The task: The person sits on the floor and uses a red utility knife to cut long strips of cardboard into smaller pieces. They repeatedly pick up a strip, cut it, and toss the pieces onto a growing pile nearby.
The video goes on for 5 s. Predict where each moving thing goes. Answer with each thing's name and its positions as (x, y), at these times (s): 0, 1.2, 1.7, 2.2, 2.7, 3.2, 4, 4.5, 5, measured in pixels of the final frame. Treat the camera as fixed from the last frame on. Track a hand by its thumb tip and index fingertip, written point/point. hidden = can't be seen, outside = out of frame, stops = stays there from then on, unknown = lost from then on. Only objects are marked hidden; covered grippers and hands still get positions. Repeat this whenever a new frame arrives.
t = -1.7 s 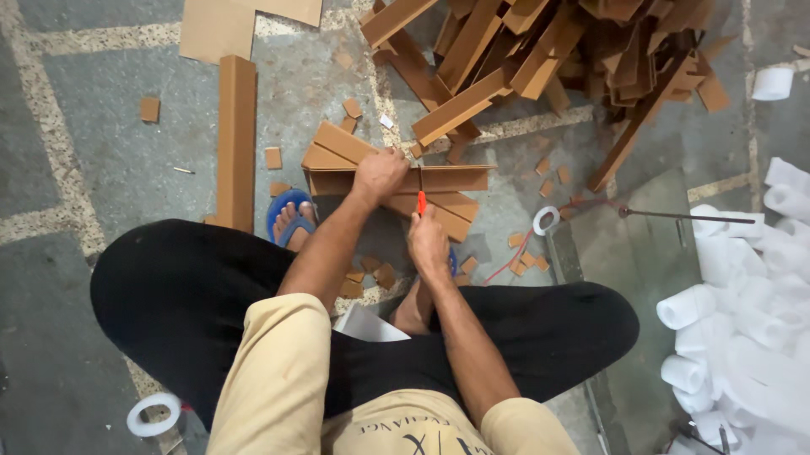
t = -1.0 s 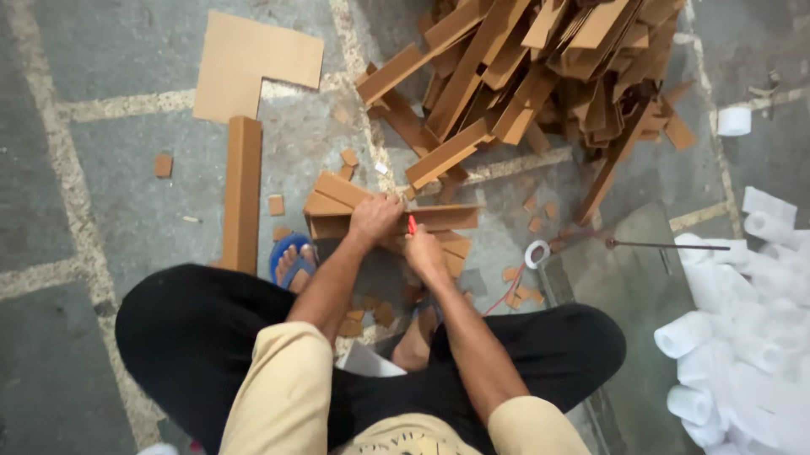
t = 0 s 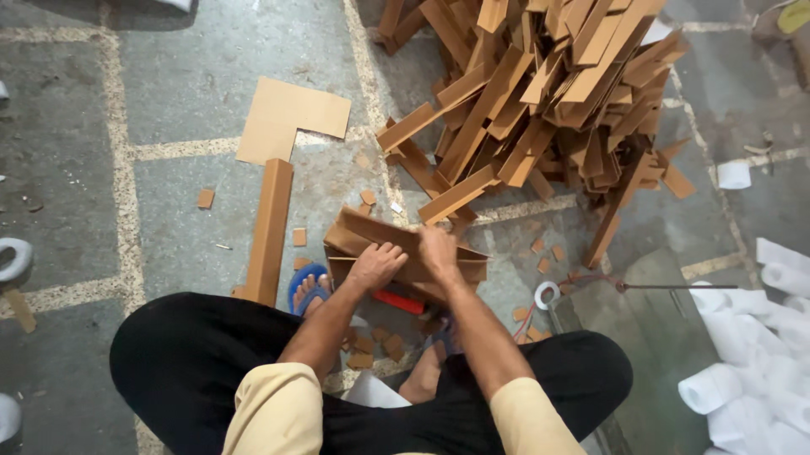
notched cardboard template strip: (405, 269) (432, 273) (432, 273) (432, 273) (403, 244) (413, 257) (445, 271) (433, 263) (430, 258)
angled cardboard strip: (408, 241) (489, 222) (467, 189) (554, 91) hidden hidden hidden hidden hidden
angled cardboard strip: (268, 234) (268, 234) (268, 234) (268, 234) (271, 223) (326, 171) (424, 258) (413, 249) (417, 246)
left hand: (396, 264)/(400, 257) (477, 225)/(471, 229) (447, 198)/(440, 202) (420, 180)/(416, 176) (272, 260)/(252, 250) (325, 215)/(314, 195) (387, 253)/(388, 249) (340, 236)/(337, 223) (340, 235)/(337, 228)
right hand: (425, 233)/(420, 232) (481, 233)/(475, 231) (447, 267)/(448, 251) (538, 157)/(551, 153) (440, 243)/(444, 228) (441, 264)/(436, 254) (464, 268)/(461, 258) (472, 273)/(500, 253) (474, 266)/(486, 264)

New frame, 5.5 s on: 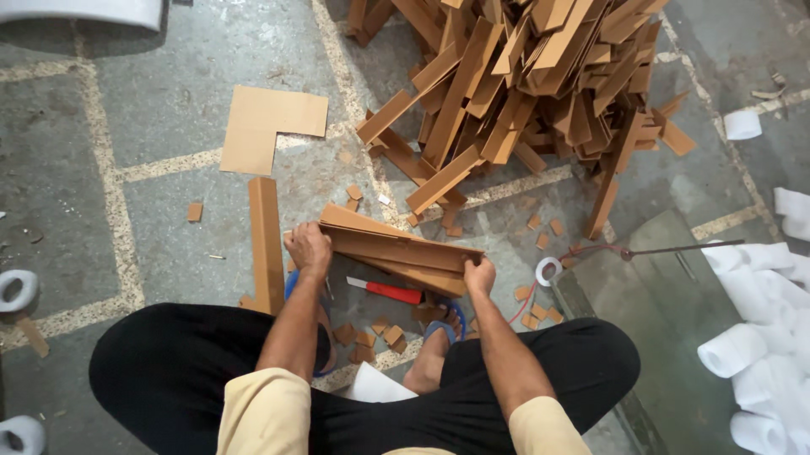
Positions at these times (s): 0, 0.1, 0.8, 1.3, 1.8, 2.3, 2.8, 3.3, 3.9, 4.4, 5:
red utility knife: (390, 291) (390, 291) (390, 291) (376, 289) (397, 305) (412, 249) (407, 256) (403, 258) (403, 249) (419, 250) (416, 257)
angled cardboard strip: (401, 239) (401, 238) (393, 240) (390, 236) (394, 234) (393, 230) (387, 228) (385, 227) (395, 232) stops
left hand: (322, 233)/(318, 226) (321, 232)/(317, 225) (374, 240)/(366, 214) (375, 236)/(376, 235) (377, 235)/(379, 233) (380, 233)/(382, 232) (380, 236)/(384, 233) (381, 236)/(384, 234) (384, 243)/(386, 237) (386, 235)/(392, 224) (393, 235)/(395, 232)
right hand: (464, 249)/(472, 249) (463, 249)/(472, 250) (421, 270)/(421, 263) (395, 300)/(389, 284) (406, 313)/(405, 302) (413, 263)/(420, 244) (404, 270)/(413, 255) (400, 271)/(410, 262) (404, 256)/(408, 253) (416, 266)/(427, 260) (413, 268)/(424, 265)

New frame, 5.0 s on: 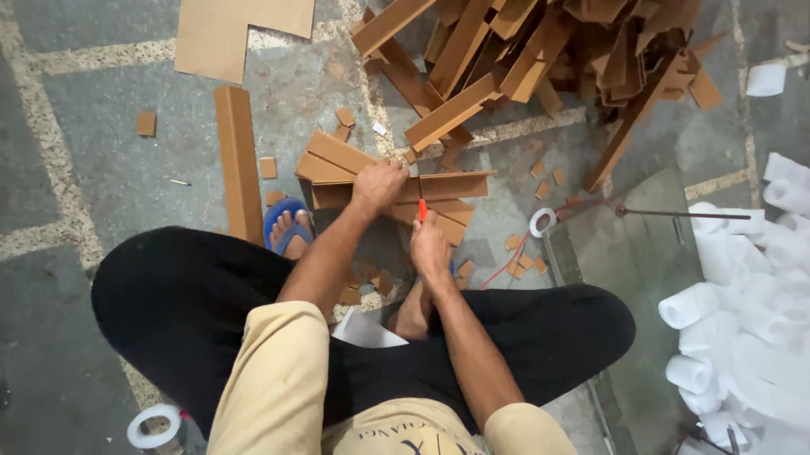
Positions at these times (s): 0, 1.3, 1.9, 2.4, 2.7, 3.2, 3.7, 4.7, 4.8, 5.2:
red utility knife: (421, 209) (390, 255) stops
notched cardboard template strip: (402, 190) (404, 209) (405, 225) (397, 226) (397, 226) (397, 226) (397, 226) (396, 218) (403, 215) (416, 173)
angled cardboard strip: (410, 178) (407, 197) (457, 125) (554, 174) (532, 193) (514, 184) (482, 94) hidden hidden hidden
angled cardboard strip: (238, 166) (238, 166) (238, 166) (238, 166) (238, 166) (238, 166) (238, 166) (250, 168) (264, 150) (364, 156)
left hand: (396, 179)/(398, 175) (385, 208)/(403, 182) (417, 209)/(420, 187) (503, 200)/(498, 194) (504, 216)/(487, 201) (512, 193)/(512, 195) (470, 132)/(468, 123) (260, 204)/(236, 196) (274, 181)/(245, 174) (351, 181)/(361, 164)
right hand: (416, 219)/(428, 216) (415, 215)/(420, 200) (470, 156)/(468, 145) (527, 200)/(527, 183) (513, 203)/(510, 186) (527, 185)/(509, 191) (444, 201)/(442, 192) (432, 213)/(434, 199) (436, 211)/(433, 199) (472, 202)/(464, 190)

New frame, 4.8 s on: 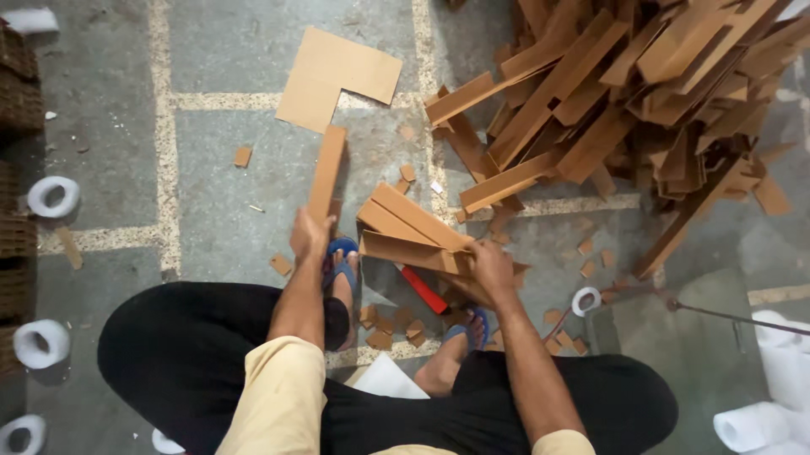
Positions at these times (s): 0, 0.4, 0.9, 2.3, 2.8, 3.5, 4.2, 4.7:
red utility knife: (423, 289) (423, 289) (423, 289) (423, 289) (423, 289) (406, 290) (473, 264) (445, 261)
notched cardboard template strip: (437, 259) (452, 220) (436, 244) (430, 243) (434, 246) (442, 245) (437, 240) (436, 242)
angled cardboard strip: (323, 190) (407, 202) (439, 233) (435, 231) (439, 235) (446, 236) (441, 230) (441, 230)
left hand: (327, 217)/(303, 208) (393, 222)/(404, 208) (326, 199)/(322, 193) (354, 212)/(352, 206) (348, 208)/(342, 192) (427, 225)/(426, 225) stops
right hand: (468, 258)/(466, 247) (501, 251)/(495, 238) (477, 251)/(474, 239) (502, 253)/(509, 252) (507, 257)/(522, 251) (417, 300)/(412, 280) (468, 284)/(477, 268) (439, 275)/(450, 266)

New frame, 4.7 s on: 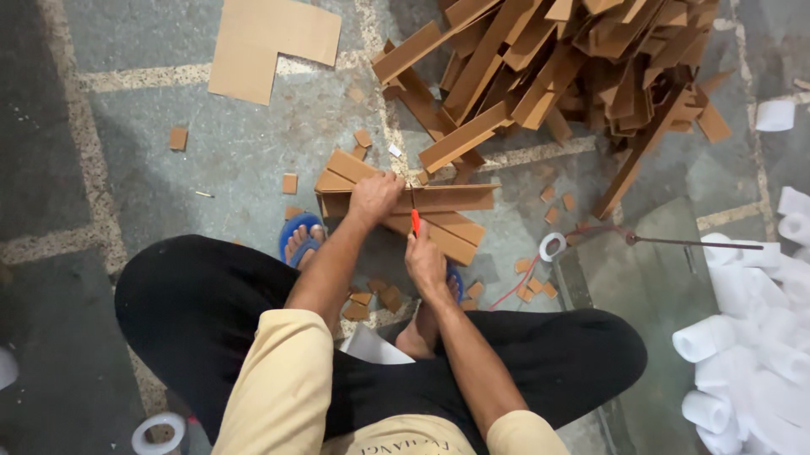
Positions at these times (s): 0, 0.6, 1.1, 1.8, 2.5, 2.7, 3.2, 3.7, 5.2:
red utility knife: (415, 220) (413, 198) (430, 229) (501, 217) (456, 231) (425, 243) (465, 242) (433, 219) (414, 212)
notched cardboard template strip: (405, 201) (409, 198) (415, 198) (414, 206) (397, 259) (397, 259) (397, 259) (410, 213) (412, 214)
angled cardboard strip: (409, 188) (412, 186) (417, 188) (415, 198) (398, 251) (398, 251) (398, 251) (415, 202) (427, 204)
left hand: (393, 189)/(395, 187) (397, 199)/(398, 195) (400, 195)/(404, 187) (403, 203)/(395, 190) (460, 15)/outside (684, 78)/(759, 33) (300, 56)/(297, 42) (403, 201)/(401, 192) (400, 194)/(411, 185)
right hand: (410, 234)/(420, 224) (411, 218)/(420, 217) (427, 236)/(432, 233) (490, 232)/(497, 219) (455, 244)/(460, 231) (426, 253)/(431, 241) (459, 252)/(466, 224) (427, 233)/(438, 221) (414, 216)/(422, 213)

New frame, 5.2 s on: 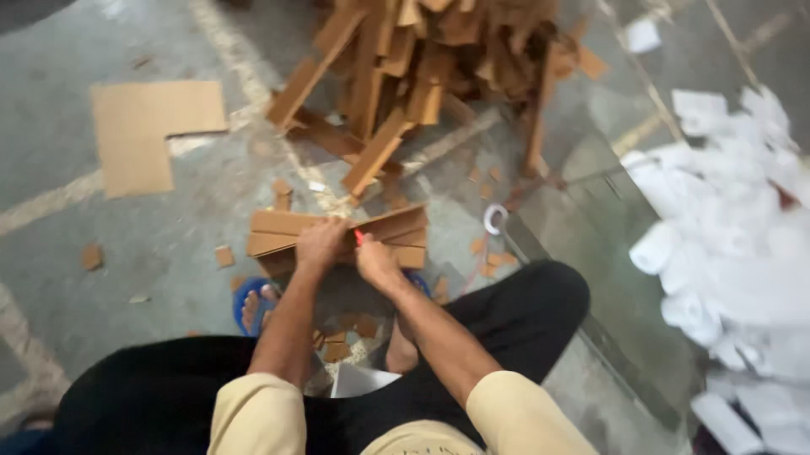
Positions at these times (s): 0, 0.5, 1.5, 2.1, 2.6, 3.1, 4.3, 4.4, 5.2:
red utility knife: (359, 236) (358, 284) hidden (373, 269) (373, 269) (373, 269) (373, 269) (373, 269) (346, 262)
notched cardboard template strip: (344, 243) (375, 247) (376, 316) (376, 316) (376, 316) (376, 316) (377, 231) (378, 223) (334, 200)
angled cardboard strip: (348, 230) (384, 241) (460, 235) (486, 256) (433, 251) (373, 173) hidden hidden hidden
left hand: (341, 224)/(347, 212) (353, 238)/(359, 217) (420, 220)/(418, 200) (433, 218)/(425, 215) (414, 215)/(410, 214) (369, 162)/(369, 151) (339, 226)/(337, 220) (338, 226)/(336, 217) (280, 216)/(284, 196)
right hand: (363, 240)/(371, 234) (374, 285)/(375, 276) (430, 201)/(427, 196) (443, 211)/(435, 208) (429, 221)/(414, 211) (379, 247)/(378, 230) (413, 211)/(408, 198) (423, 200)/(426, 185) (367, 271)/(363, 260)

